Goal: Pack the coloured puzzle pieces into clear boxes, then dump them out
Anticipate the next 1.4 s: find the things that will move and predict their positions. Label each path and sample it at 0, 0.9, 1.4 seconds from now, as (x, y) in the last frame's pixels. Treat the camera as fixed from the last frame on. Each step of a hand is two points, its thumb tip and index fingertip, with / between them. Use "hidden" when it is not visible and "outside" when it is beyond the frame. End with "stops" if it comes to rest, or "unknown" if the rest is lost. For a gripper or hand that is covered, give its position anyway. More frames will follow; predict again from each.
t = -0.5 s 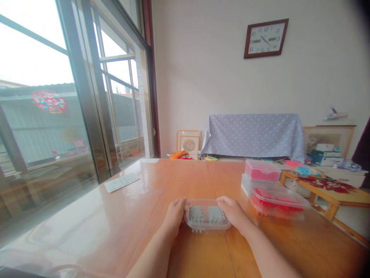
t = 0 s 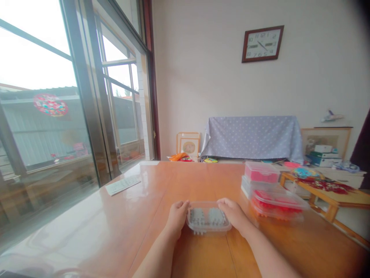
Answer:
left hand: (190, 201)/(189, 210) (186, 200)/(188, 205) (199, 216)/(195, 221)
right hand: (219, 204)/(216, 206) (226, 210)/(230, 222) (228, 217)/(231, 230)

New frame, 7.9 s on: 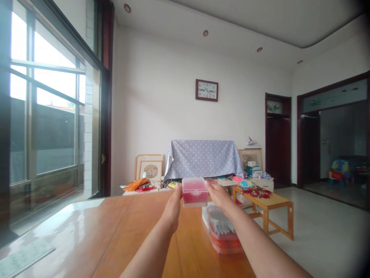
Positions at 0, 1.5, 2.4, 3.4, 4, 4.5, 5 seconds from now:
small clear box with hinged lid: (195, 192) (152, 248) (152, 246) (157, 262) (157, 251) (138, 252) (141, 241)
red puzzle pieces: (195, 197) (154, 248) (155, 246) (159, 263) (160, 255) (148, 252) (146, 252)
left hand: (180, 187)/(189, 185) (140, 267)/(145, 244) (140, 266)/(145, 245) (139, 256)/(135, 245) (143, 257)/(143, 254) (136, 262)/(129, 244) (136, 257)/(126, 239)
right hand: (206, 182)/(207, 194) (160, 254)/(160, 259) (154, 254)/(159, 262) (168, 243)/(169, 250) (171, 240)/(173, 241) unknown

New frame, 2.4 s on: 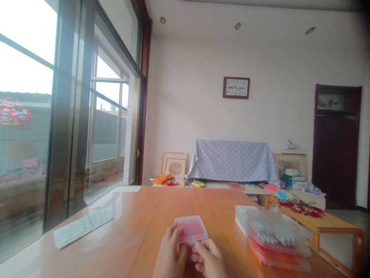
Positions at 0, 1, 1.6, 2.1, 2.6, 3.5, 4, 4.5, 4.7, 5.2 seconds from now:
small clear box with hinged lid: (191, 233) (198, 248) (197, 238) (180, 234) (180, 225) (171, 219) (149, 220) (138, 220) (138, 219) (133, 217)
red puzzle pieces: (191, 234) (197, 250) (197, 244) (185, 238) (184, 237) (188, 249) (188, 249) (188, 249) (188, 249) (182, 247)
left hand: (181, 247)/(184, 230) (183, 238)/(175, 229) (186, 239)/(182, 238) (181, 243)/(172, 226) (180, 238)/(169, 221) (169, 231)/(155, 216) (146, 223)/(143, 226) (138, 228)/(132, 228) (141, 229)/(140, 228) (148, 226)/(145, 221)
right hand: (196, 240)/(199, 250) (210, 232)/(211, 240) (213, 231)/(213, 232) unknown

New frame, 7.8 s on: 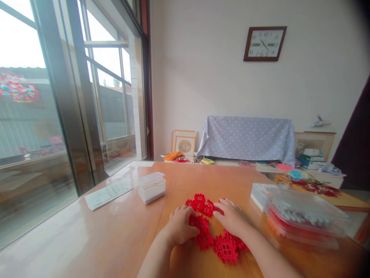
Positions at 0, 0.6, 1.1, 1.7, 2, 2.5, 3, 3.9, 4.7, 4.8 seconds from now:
shallow clear plastic box: (303, 213) (303, 213) (303, 213) (308, 214) (304, 212) (274, 195) (206, 206) (210, 204) (218, 217) (215, 213)
clear plastic lid: (305, 205) (305, 205) (305, 205) (309, 206) (304, 204) (275, 187) (207, 200) (210, 198) (224, 215) (221, 210)
grey puzzle pieces: (301, 215) (301, 215) (301, 215) (292, 213) (289, 212) (244, 209) (201, 207) (211, 204) (213, 216) (211, 214)
red puzzle pieces: (213, 229) (211, 224) (216, 226) (216, 239) stops
left hand: (196, 234)/(196, 223) (196, 216)/(202, 211) (195, 212)/(198, 208) (196, 214)/(198, 210) (196, 215)/(199, 214) (203, 217)/(199, 201) (206, 222)/(187, 190) (212, 219)/(199, 193) (205, 203)/(223, 216) (204, 202)/(220, 211)
right hand: (216, 212)/(213, 205) (216, 203)/(212, 200) (232, 200)/(227, 191) (290, 210)/(284, 202) (288, 209)/(281, 202) (261, 201)/(253, 192) (205, 217)/(200, 207) (233, 201)/(226, 201) (230, 198)/(225, 195) (230, 197)/(226, 193)

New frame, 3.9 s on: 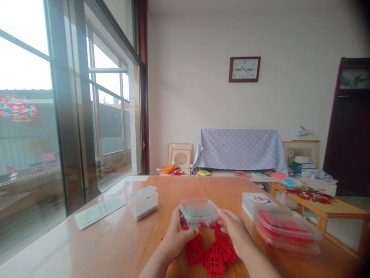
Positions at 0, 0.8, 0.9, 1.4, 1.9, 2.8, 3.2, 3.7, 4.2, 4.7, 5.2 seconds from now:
shallow clear plastic box: (199, 215) (206, 228) (203, 224) (187, 215) (186, 214) (191, 214) (192, 214) (185, 216) (179, 209) (173, 202) (175, 208)
clear plastic lid: (199, 208) (211, 225) (208, 220) (191, 209) (190, 209) (198, 208) (198, 210) (208, 212) (215, 213) (216, 210) (211, 211)
grey puzzle pieces: (199, 215) (202, 228) (200, 225) (189, 218) (189, 217) (192, 217) (192, 217) (187, 227) (193, 233) stops
left hand: (198, 229)/(189, 204) (192, 213)/(210, 226) (191, 212)/(208, 221) (188, 211)/(193, 210) (188, 211)/(190, 210) (188, 210)/(191, 209) (187, 210)/(194, 213) (184, 209)/(186, 211) unknown
right hand: (221, 211)/(216, 212) (217, 207)/(214, 205) (217, 206)/(214, 204) (197, 227)/(193, 213) (200, 224)/(191, 212) (212, 215)/(204, 220) (209, 219)/(204, 212) (221, 208)/(217, 212) (228, 206)/(224, 210) (229, 206)/(225, 207) (226, 208)/(223, 206)

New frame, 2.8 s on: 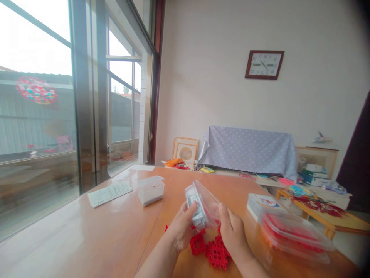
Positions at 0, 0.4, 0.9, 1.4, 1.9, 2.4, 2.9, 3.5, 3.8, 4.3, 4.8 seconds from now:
shallow clear plastic box: (198, 206) (200, 207) (195, 207) (190, 200) (185, 193) (184, 198) stops
clear plastic lid: (206, 202) (207, 203) (217, 207) (225, 208) (226, 206) (219, 206) (210, 200) (195, 212) (194, 212) (192, 206) (189, 206)
grey puzzle pieces: (197, 210) (197, 210) (191, 218) (197, 224) stops
right hand: (220, 210)/(211, 213) (216, 213)/(212, 206) (228, 205)/(223, 208) (236, 204)/(231, 207) (237, 204)/(232, 205) (234, 205)/(229, 203) (217, 213)/(213, 205) (201, 226)/(195, 218) (199, 224)/(197, 217) (206, 202)/(204, 200) (204, 199)/(206, 194)

